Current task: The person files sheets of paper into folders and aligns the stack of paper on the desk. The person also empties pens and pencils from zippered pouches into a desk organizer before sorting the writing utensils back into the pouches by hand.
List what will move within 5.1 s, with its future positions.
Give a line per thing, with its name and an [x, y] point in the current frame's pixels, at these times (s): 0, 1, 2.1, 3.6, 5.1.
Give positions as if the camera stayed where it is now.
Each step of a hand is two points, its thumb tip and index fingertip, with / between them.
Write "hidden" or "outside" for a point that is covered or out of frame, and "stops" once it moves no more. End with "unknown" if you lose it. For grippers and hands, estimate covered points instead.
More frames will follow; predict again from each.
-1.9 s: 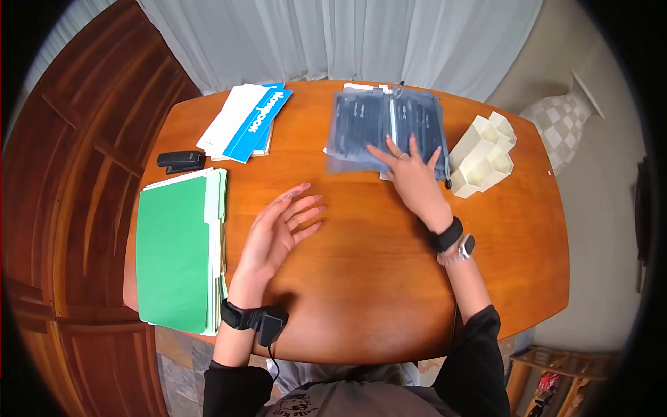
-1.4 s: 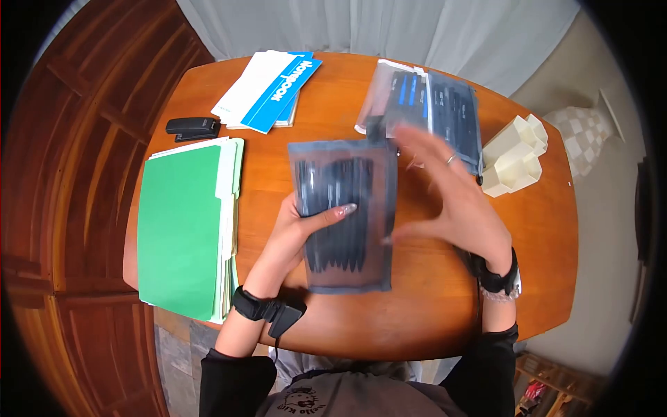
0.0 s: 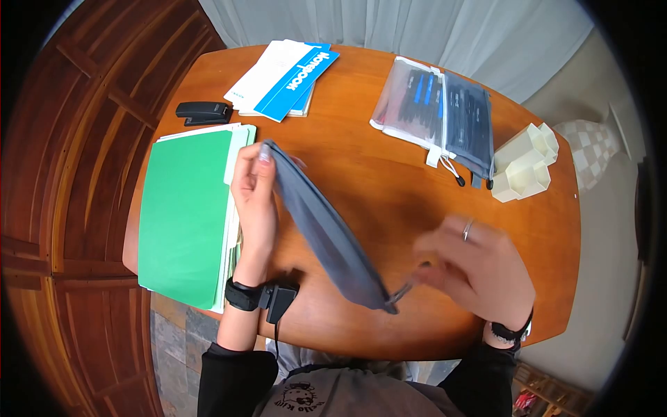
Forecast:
gray mesh zipper pouch: [328, 229] [380, 252] [366, 237] [362, 255] [350, 257]
bunch of black pens: [333, 245] [362, 266] [359, 248] [548, 176] [553, 177]
left hand: [265, 154]/[274, 148] [348, 204]/[348, 185] [335, 189]/[336, 176] [371, 263]/[385, 231] [368, 270]/[376, 242]
right hand: [417, 272]/[418, 252] [407, 240]/[402, 228] [396, 247]/[389, 217] [573, 144]/[565, 139] [542, 134]/[571, 132]

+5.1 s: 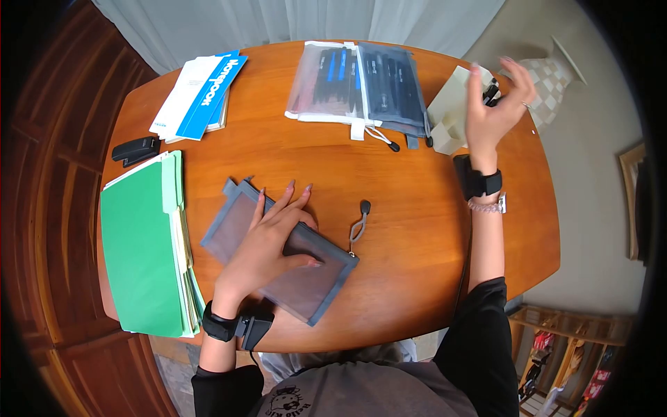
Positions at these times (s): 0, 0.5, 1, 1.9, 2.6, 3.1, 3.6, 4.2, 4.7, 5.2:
gray mesh zipper pouch: [287, 253] [300, 305] stops
gray mesh zipper pouch: [394, 88] [390, 82] [384, 87] [293, 211] [240, 192] [260, 195] [285, 204] [289, 215] [287, 198] [287, 201]
bunch of black markers: hidden [387, 80] [380, 85] [284, 233] [242, 211] [262, 225] [276, 229] [323, 229] [503, 104] [460, 97]
left hand: [312, 261]/[311, 232] [306, 227]/[299, 205] [267, 188]/[282, 179] [276, 201]/[279, 187] [193, 177]/[225, 164] [239, 189]/[253, 177] [241, 205]/[274, 192] [235, 193]/[266, 184] [227, 179]/[255, 173] [227, 181]/[261, 175]
right hand: [466, 71]/[499, 59] [403, 121]/[384, 91] [396, 131]/[374, 97] [334, 158]/[335, 95] [367, 217]/[350, 197] [346, 171]/[316, 146] [301, 243]/[287, 171] [307, 203]/[314, 201] [488, 75]/[505, 78] [438, 96]/[448, 79]

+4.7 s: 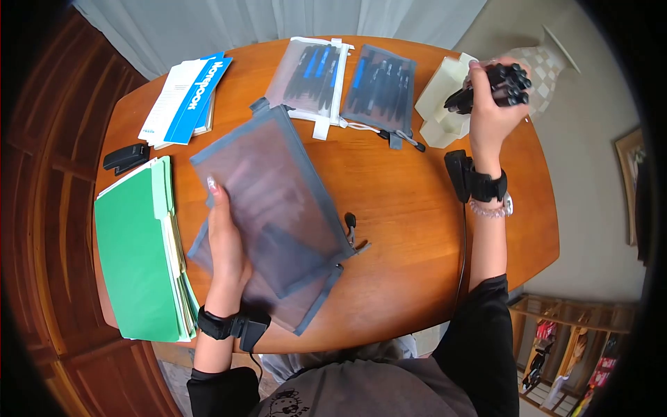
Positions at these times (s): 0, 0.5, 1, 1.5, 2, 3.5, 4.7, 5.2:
gray mesh zipper pouch: [273, 198] [273, 200] [273, 200] [266, 202] [251, 236] [298, 292] stops
gray mesh zipper pouch: [379, 89] [379, 89] [379, 89] [379, 89] [379, 89] [287, 184] [337, 227] [281, 183]
bunch of black markers: [490, 89] [446, 85] [450, 95] [456, 102] [443, 103] stops
bunch of black and blue pens: [379, 87] [379, 87] [379, 87] [379, 87] [379, 87] [266, 172] [317, 236] [282, 206]
left hand: [211, 182]/[242, 175] [211, 184]/[247, 176] [213, 185]/[247, 176] [225, 182]/[243, 168] [206, 196]/[181, 171] [281, 221]/[279, 188] [299, 261]/[300, 209] [262, 207]/[265, 186]
right hand: [474, 61]/[491, 63] [423, 86]/[433, 68] [426, 85]/[437, 56] [451, 85]/[455, 78] [419, 77]/[422, 60] [335, 206]/[324, 157] [375, 117]/[376, 140] [327, 169]/[320, 132]

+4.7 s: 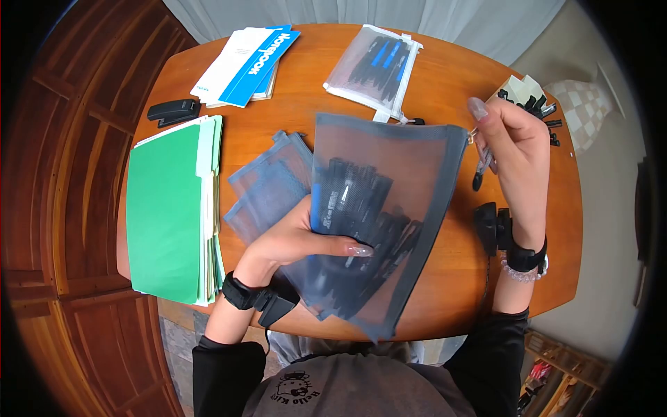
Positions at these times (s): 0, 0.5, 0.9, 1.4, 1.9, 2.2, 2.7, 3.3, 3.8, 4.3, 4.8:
gray mesh zipper pouch: [380, 219] [332, 165] [310, 152] [334, 173] [352, 207] [345, 174] [337, 165] [338, 166] [338, 167] [340, 169] [345, 171]
bunch of black and blue pens: [360, 224] [328, 188] [310, 178] [328, 183] [356, 211] [409, 162] [612, 168] [562, 127] [561, 124] [546, 116] [541, 117]
left hand: [353, 244]/[363, 192] [325, 182]/[329, 161] [287, 173]/[300, 147] [327, 211]/[316, 166] [361, 286]/[346, 171] [315, 189]/[323, 163] [300, 161]/[313, 135] [299, 159]/[312, 135] [299, 161]/[309, 136] [304, 163]/[311, 137] [309, 162]/[317, 137]
right hand: [462, 117]/[457, 139] [404, 157]/[404, 119] [383, 179]/[389, 118] [347, 229]/[353, 142] [330, 237]/[324, 196] [406, 154]/[394, 149] unknown

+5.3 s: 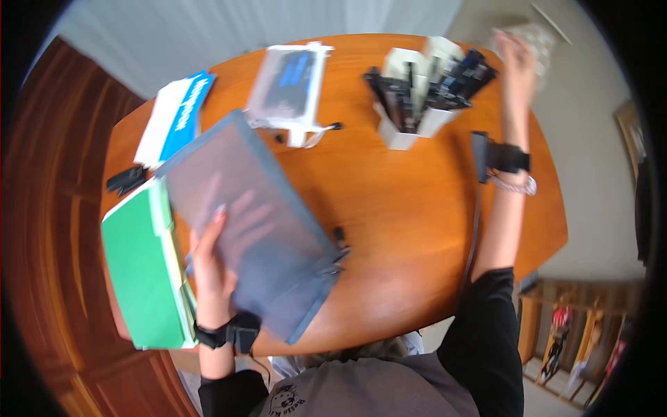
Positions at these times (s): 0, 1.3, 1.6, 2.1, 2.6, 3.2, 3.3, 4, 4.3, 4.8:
gray mesh zipper pouch: [248, 214] [229, 262] stops
white mesh zipper pouch for pens: [288, 85] [285, 87] [291, 111] [342, 272] [414, 330] [409, 296] [408, 295] [410, 299] [409, 299] [417, 303]
bunch of blue and black pens: [292, 81] [287, 82] [291, 105] [338, 274] [414, 324] [410, 286] [408, 286] [414, 289] [417, 290] [432, 291]
left hand: [218, 210]/[216, 181] [230, 296]/[198, 271] [225, 304]/[198, 288] [337, 347]/[335, 345] [383, 404]/[394, 401] [392, 327]/[393, 302] [375, 307]/[376, 282] [387, 302]/[388, 266] [380, 298]/[382, 267] [392, 304]/[396, 268]
right hand: [501, 37]/[508, 35] [299, 133]/[307, 92] [315, 167]/[305, 126] [374, 346]/[367, 315] [471, 265]/[470, 254] [449, 304]/[453, 291] [448, 305]/[452, 289] [459, 303]/[465, 276] [458, 309]/[463, 280] [426, 335]/[468, 272]

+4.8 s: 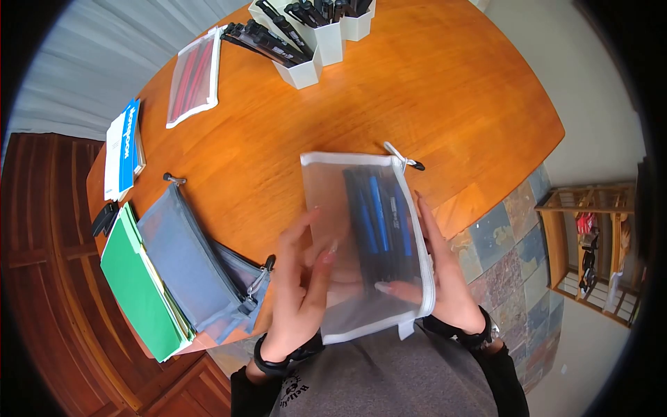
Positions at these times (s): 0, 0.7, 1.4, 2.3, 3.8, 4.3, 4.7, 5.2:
white mesh zipper pouch for pens: [365, 245] [199, 268] stops
white mesh pouch with red pencils: [194, 78] [194, 78] [194, 78] [194, 78] [194, 78] [222, 125] [287, 223] [307, 217]
bunch of blue and black pens: [381, 227] [363, 216] outside outside outside stops
left hand: [325, 253]/[309, 211] [155, 290]/[131, 265] [173, 296]/[158, 280] [173, 296]/[162, 280] [176, 294]/[164, 280] [176, 296]/[158, 284] [180, 302]/[167, 281] [290, 147]/[274, 134]
right hand: [385, 283]/[421, 191] [354, 263]/[341, 215] outside outside [164, 124]/[141, 91] [264, 185]/[215, 172] [354, 289]/[318, 268] [309, 140]/[316, 132]

